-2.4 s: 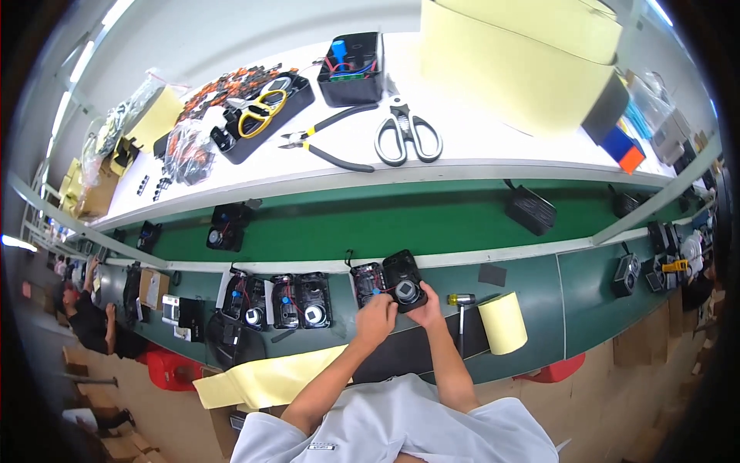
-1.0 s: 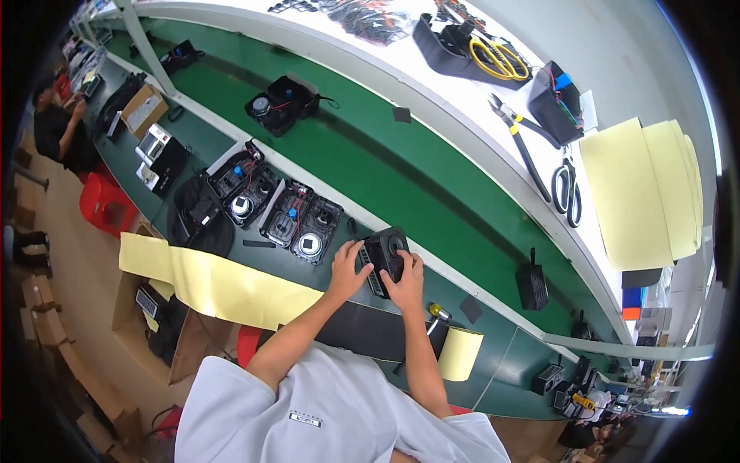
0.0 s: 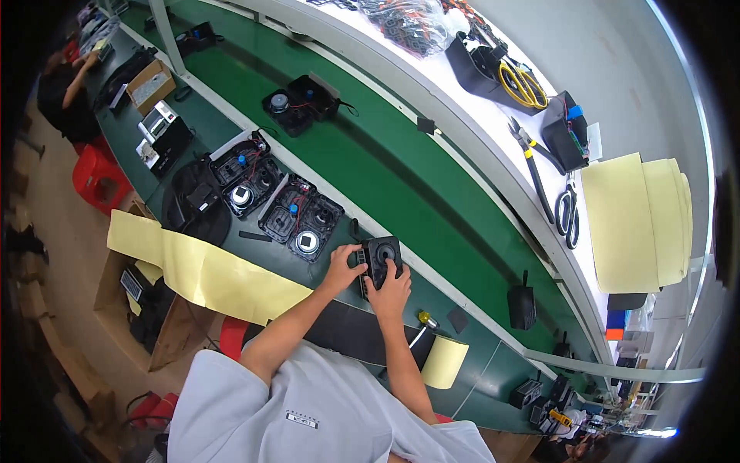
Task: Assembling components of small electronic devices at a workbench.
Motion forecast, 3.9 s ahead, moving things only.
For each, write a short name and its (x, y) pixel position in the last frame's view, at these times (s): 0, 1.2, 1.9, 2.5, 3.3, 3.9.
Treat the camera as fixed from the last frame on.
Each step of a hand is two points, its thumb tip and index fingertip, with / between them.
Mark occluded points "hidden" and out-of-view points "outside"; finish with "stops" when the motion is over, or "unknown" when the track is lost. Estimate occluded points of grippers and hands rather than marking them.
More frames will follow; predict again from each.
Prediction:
black portable speaker: (380, 263) (382, 267) (387, 281) (366, 284) (371, 275) (367, 295)
left hand: (366, 268)/(359, 247) (359, 249)/(366, 242) (378, 257)/(363, 251) (358, 249)/(348, 252) (363, 244)/(354, 249) (353, 265)/(351, 261)
right hand: (369, 279)/(390, 260) (368, 290)/(393, 266) (407, 266)/(410, 272) (394, 280)/(390, 286) (374, 277)/(397, 266) (359, 296)/(354, 277)

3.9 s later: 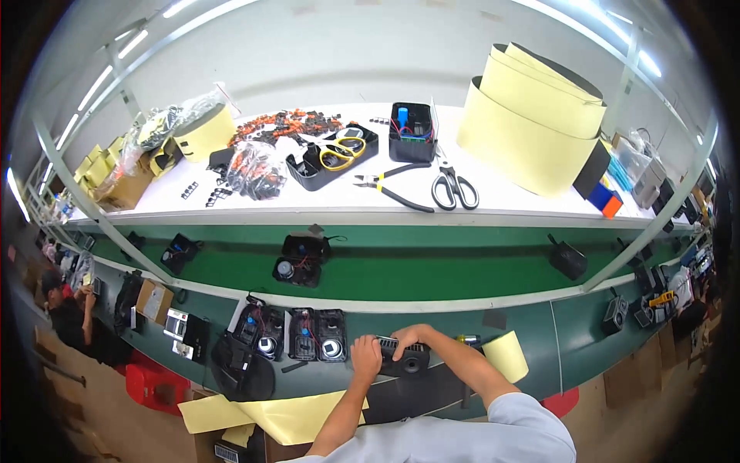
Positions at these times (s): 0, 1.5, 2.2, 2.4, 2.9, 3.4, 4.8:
black portable speaker: (401, 355) hidden hidden hidden (441, 263) (465, 264) (465, 264)
black portable speaker: (301, 259) (301, 259) (301, 259) (301, 259) (301, 259) (301, 259) (349, 256)
left hand: (377, 342)/(374, 340) (320, 411)/(319, 414) (320, 403)/(318, 406) (322, 410)/(319, 412) (351, 408)/(338, 403) (354, 409)/(342, 405) (361, 405)/(350, 403)
right hand: (395, 360)/(388, 349) (410, 272)/(420, 254) (424, 263)/(432, 243) (422, 273)/(423, 256) (423, 291)/(427, 265) (408, 329)/(411, 311) (353, 276)/(359, 278)

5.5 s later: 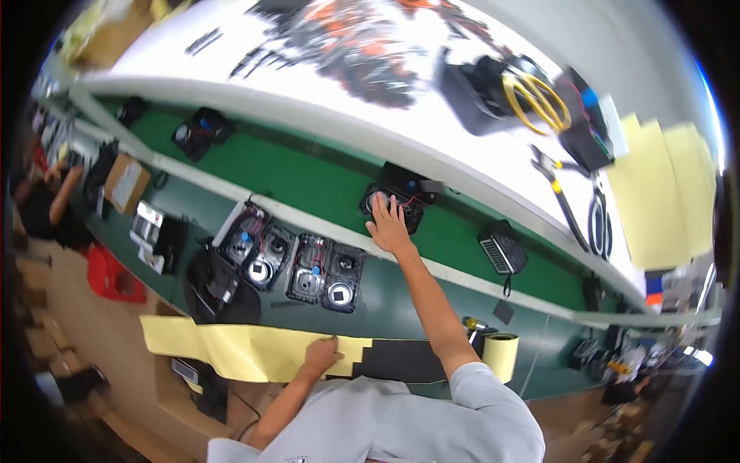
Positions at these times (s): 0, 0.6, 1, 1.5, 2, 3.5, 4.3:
black portable speaker: (399, 197) (433, 217) (435, 221) (473, 345) (425, 358) (426, 347) (407, 343)
left hand: (342, 357)/(333, 351) (379, 192)/(384, 183) (383, 197)/(387, 188) (410, 312)/(397, 309) (408, 299)/(413, 274) (417, 303)/(417, 300) (408, 311)/(412, 287)
right hand: (370, 222)/(378, 197) (403, 345)/(418, 333) (400, 343)/(415, 331) (447, 323)/(426, 310) (455, 325)/(444, 312) (444, 313)/(454, 307) (414, 314)/(448, 299)

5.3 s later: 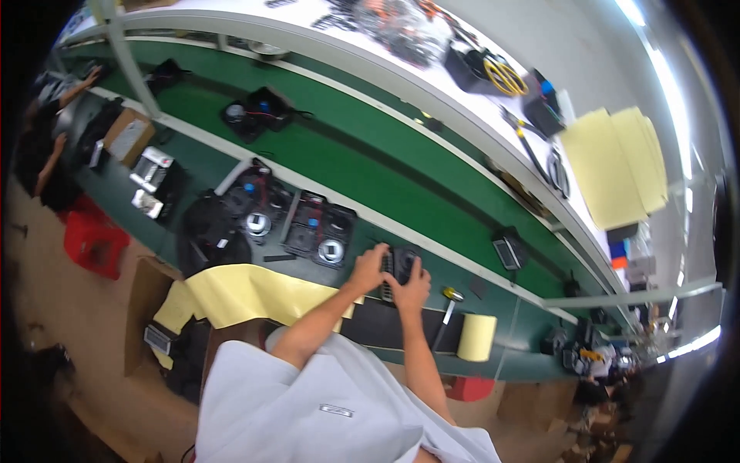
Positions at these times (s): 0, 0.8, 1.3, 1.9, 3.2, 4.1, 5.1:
black portable speaker: (399, 271) (406, 276) (405, 282) (396, 281) (395, 292) (389, 286) (444, 201)
left hand: (388, 275)/(385, 244) (385, 256)/(385, 254) (413, 251)/(408, 253) (391, 252)/(383, 260) (406, 259)/(391, 262) (388, 254)/(382, 254) (313, 312)/(302, 308)
right hand: (385, 275)/(420, 258) (399, 281)/(417, 255) (395, 282)/(406, 258) (408, 279)/(418, 269) (419, 278)/(413, 286) (409, 264)/(410, 270) (426, 226)/(444, 198)

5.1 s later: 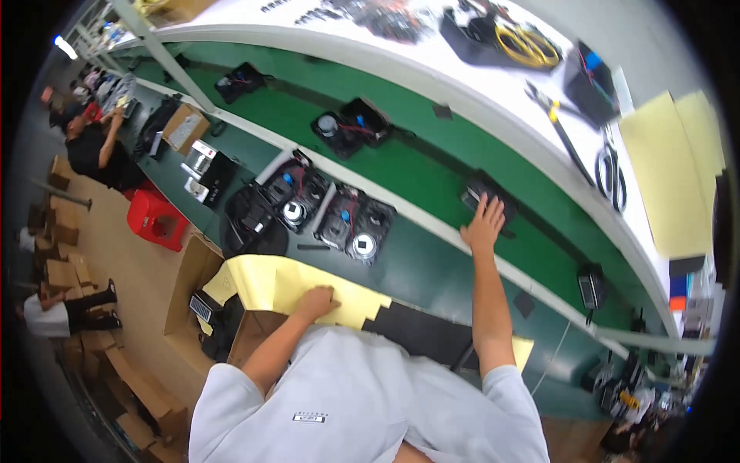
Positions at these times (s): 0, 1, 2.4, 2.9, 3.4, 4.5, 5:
black portable speaker: (488, 199) (539, 241) stops
black portable speaker: (350, 126) (350, 126) (354, 133) (402, 175) (430, 267) (443, 282) (449, 278)
left hand: (339, 304)/(329, 299) (345, 301)/(333, 292) (354, 308)/(349, 313) (349, 296)/(344, 301) (365, 283)/(360, 289) (427, 295)/(428, 284) (417, 280)/(420, 251)
right hand: (467, 226)/(488, 196) (378, 330)/(374, 321) (375, 151)/(384, 134) (424, 188)/(424, 177) (425, 280)/(425, 276) (460, 289)/(442, 280) (464, 282)/(454, 270)

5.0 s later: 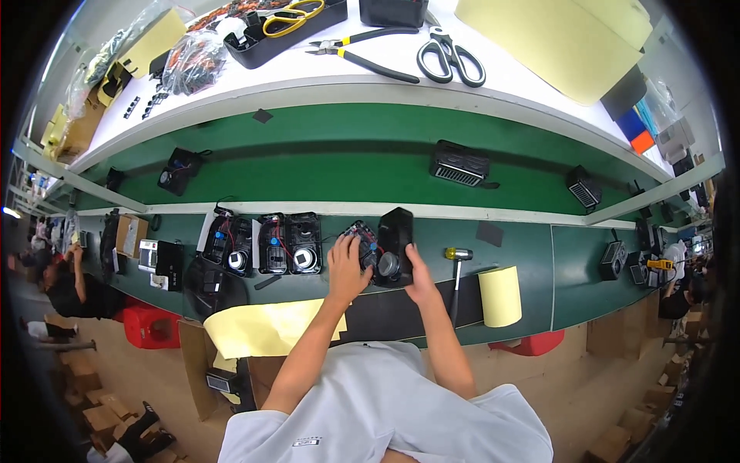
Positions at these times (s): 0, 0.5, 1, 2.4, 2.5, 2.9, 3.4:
black portable speaker: (379, 248) (383, 251) (370, 247) (362, 247) stops
left hand: (368, 265)/(353, 237) (369, 257)/(372, 243) (357, 249)/(359, 239) (341, 247)/(338, 232) (339, 244)/(342, 235) (343, 247)/(343, 245) (344, 249)/(342, 248)
right hand: (410, 244)/(400, 239) (407, 246)/(411, 236) (381, 251)/(393, 225) (375, 273)/(370, 240) (375, 274)/(369, 240) (364, 258)/(368, 228) (365, 261)/(369, 231)

